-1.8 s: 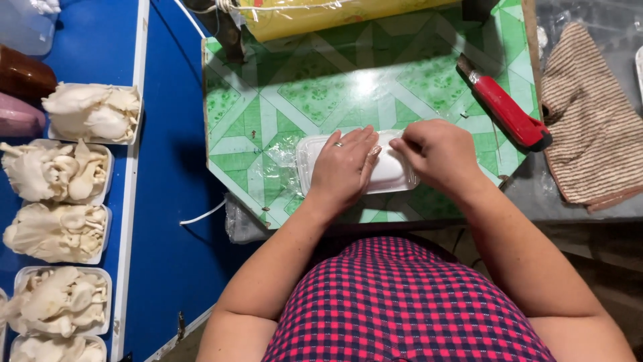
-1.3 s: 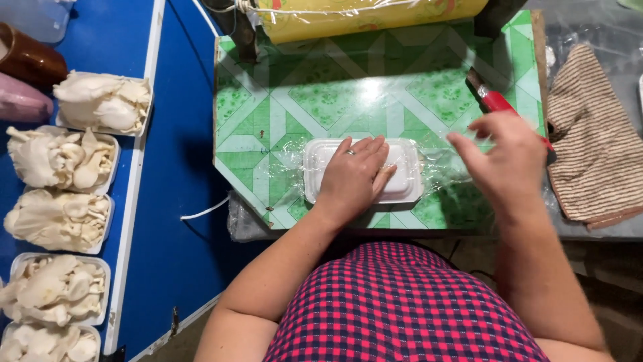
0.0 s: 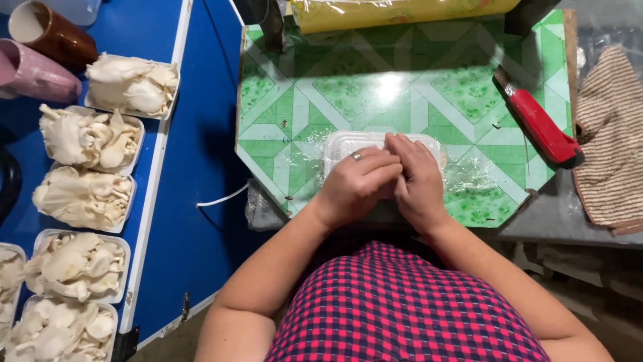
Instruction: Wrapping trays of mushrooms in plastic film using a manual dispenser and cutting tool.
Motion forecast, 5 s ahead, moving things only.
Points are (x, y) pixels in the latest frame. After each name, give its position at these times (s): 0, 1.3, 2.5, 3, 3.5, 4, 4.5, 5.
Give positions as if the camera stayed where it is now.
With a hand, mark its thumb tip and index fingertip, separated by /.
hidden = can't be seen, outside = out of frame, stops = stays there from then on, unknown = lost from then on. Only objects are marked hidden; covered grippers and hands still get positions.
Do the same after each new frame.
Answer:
left hand: (399, 172)/(407, 163) (372, 147)/(364, 147) (299, 194)/(298, 178) (302, 169)/(302, 154) (345, 178)/(336, 179) (248, 132)/(244, 136) (300, 131)/(307, 126) (378, 200)/(384, 184)
right hand: (394, 164)/(389, 137) (393, 155)/(383, 142) (380, 183)/(371, 170) (380, 181)/(371, 167) stops

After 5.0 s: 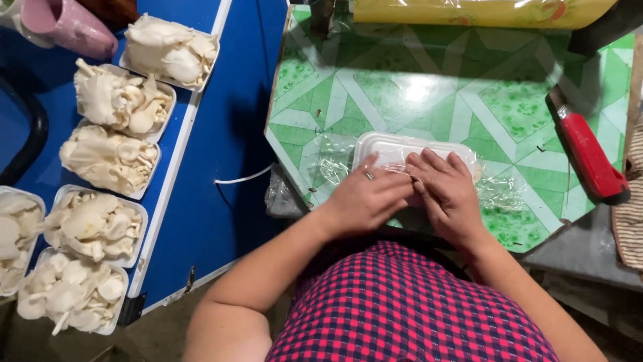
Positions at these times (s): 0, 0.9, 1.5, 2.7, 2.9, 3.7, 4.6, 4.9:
white mushroom tray in clear plastic film: (414, 169) (414, 170) (414, 174) (418, 170) (415, 171) (412, 170) (468, 191) (458, 208)
left hand: (405, 205)/(415, 189) (337, 137)/(330, 138) (391, 147)/(395, 146) (440, 204)/(456, 183) (432, 201)/(451, 185) (437, 200)/(444, 183) (480, 209)/(514, 158) (467, 220)/(489, 175)
right hand: (414, 185)/(404, 168) (409, 188)/(403, 171) (410, 187)/(402, 170) (477, 205)/(482, 198) (487, 207)/(483, 211) (483, 211)/(479, 210) (562, 166)/(512, 161) (493, 156)/(482, 160)

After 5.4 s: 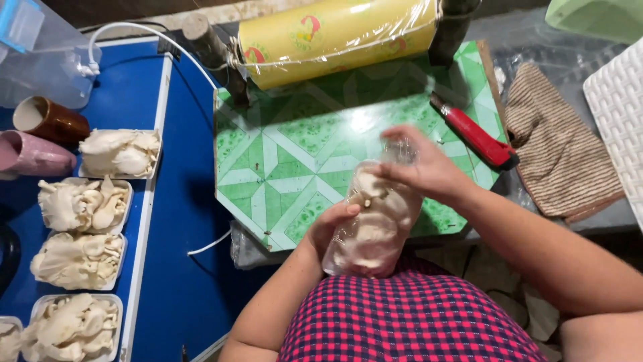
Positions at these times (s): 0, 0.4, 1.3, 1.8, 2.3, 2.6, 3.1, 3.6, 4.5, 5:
white mushroom tray in clear plastic film: (374, 219) (352, 222) (278, 243) (293, 248) (325, 246) (326, 246) (333, 245) (325, 245) (372, 228) (370, 219)
left hand: (362, 205)/(380, 193) (332, 213)/(377, 193) (250, 256)/(302, 219) (276, 257)/(314, 211) (330, 273)/(349, 204) (324, 262)/(344, 202) (334, 268)/(349, 204) (308, 243)/(340, 203) (347, 267)/(378, 237) (355, 245)/(385, 213)
right hand: (373, 172)/(389, 136) (431, 81)/(434, 87) (354, 138)/(353, 137) (399, 108)/(396, 113) (382, 168)/(369, 156) (415, 128)/(401, 121) (372, 130)/(370, 131) (391, 81)/(381, 70) (360, 58)/(400, 82) (350, 150)/(356, 164)

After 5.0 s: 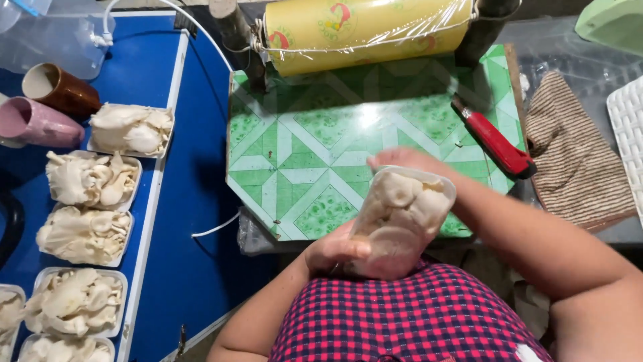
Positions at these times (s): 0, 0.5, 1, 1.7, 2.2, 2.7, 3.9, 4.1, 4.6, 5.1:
white mushroom tray in clear plastic film: (400, 221) (409, 222) (410, 175) (383, 196) (391, 189) (388, 201) (397, 203) (394, 206) (397, 202) (395, 199)
left hand: (385, 247)/(414, 216) (385, 214)/(404, 222) (359, 205)/(373, 189) (359, 200)/(372, 172) (359, 198)/(359, 168) (364, 181)/(366, 155) (364, 192)/(375, 178) (367, 193)/(375, 187) (360, 203)/(368, 185) (364, 209)/(365, 201)
right hand: (374, 147)/(379, 161) (417, 171)/(388, 185) (466, 135)/(433, 141) (403, 196)/(385, 184) (388, 204)/(385, 181) (390, 199)/(378, 185) (396, 196)/(396, 178) (387, 203)/(392, 183) (403, 189)/(387, 176) (386, 195)/(388, 177)

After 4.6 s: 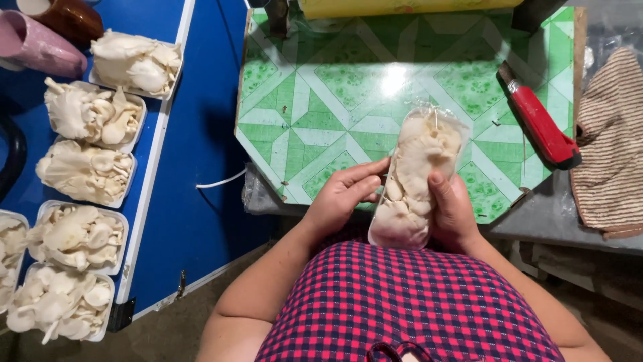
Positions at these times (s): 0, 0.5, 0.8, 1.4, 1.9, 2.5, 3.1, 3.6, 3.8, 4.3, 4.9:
white mushroom tray in clear plastic film: (418, 181) (416, 177) (401, 181) (382, 182) (361, 193) (357, 199) (341, 200) (331, 200) (329, 200) (335, 200) (329, 204)
left hand: (377, 177)/(388, 158) (379, 184)/(382, 175) (385, 149)/(404, 133) (393, 178)/(407, 133) (365, 195)/(396, 141) (359, 200)/(399, 161) (356, 200)/(382, 149) (353, 193)/(375, 150) (346, 183)/(375, 156) (355, 180)/(377, 158) (358, 194)/(380, 164)
right hand: (428, 167)/(411, 151) (407, 171)/(411, 151) (397, 184)/(397, 155) (397, 163)/(400, 173) (482, 100)/(482, 94) (436, 117)/(431, 113) (434, 140)/(434, 133) (430, 142)/(429, 136) (427, 149)/(424, 143) (434, 138)/(441, 146) (426, 173)/(427, 175)

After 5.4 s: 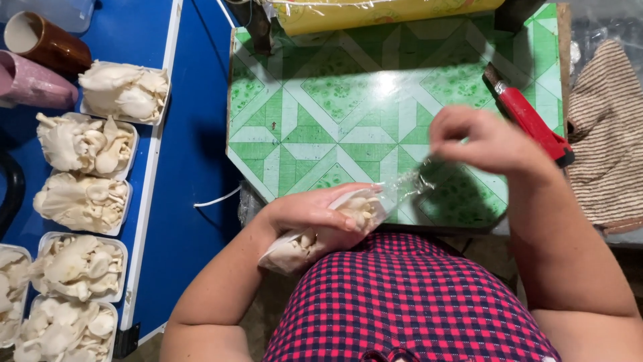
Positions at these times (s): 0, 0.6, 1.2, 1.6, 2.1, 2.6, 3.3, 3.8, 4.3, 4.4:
white mushroom tray in clear plastic film: (323, 229) (327, 223) (331, 226) (326, 227) (326, 225) (322, 218) (312, 219) (335, 205) (388, 214) (393, 221)
left hand: (353, 228)/(377, 189) (365, 234)/(378, 178) (351, 209)/(390, 192) (332, 227)/(370, 193) (341, 204)/(376, 188) (333, 197)/(370, 182) (315, 203)/(361, 175) (343, 190)/(373, 150) (385, 257)/(406, 197) (373, 257)/(404, 205)
right hand: (435, 152)/(435, 155) (425, 144)/(425, 150) (419, 188)/(402, 167) (462, 148)/(460, 148) (410, 149)/(406, 151) (420, 152)/(408, 138) (440, 145)/(413, 126) (405, 97)/(398, 76) (421, 81)/(426, 99) (445, 77)/(455, 100)

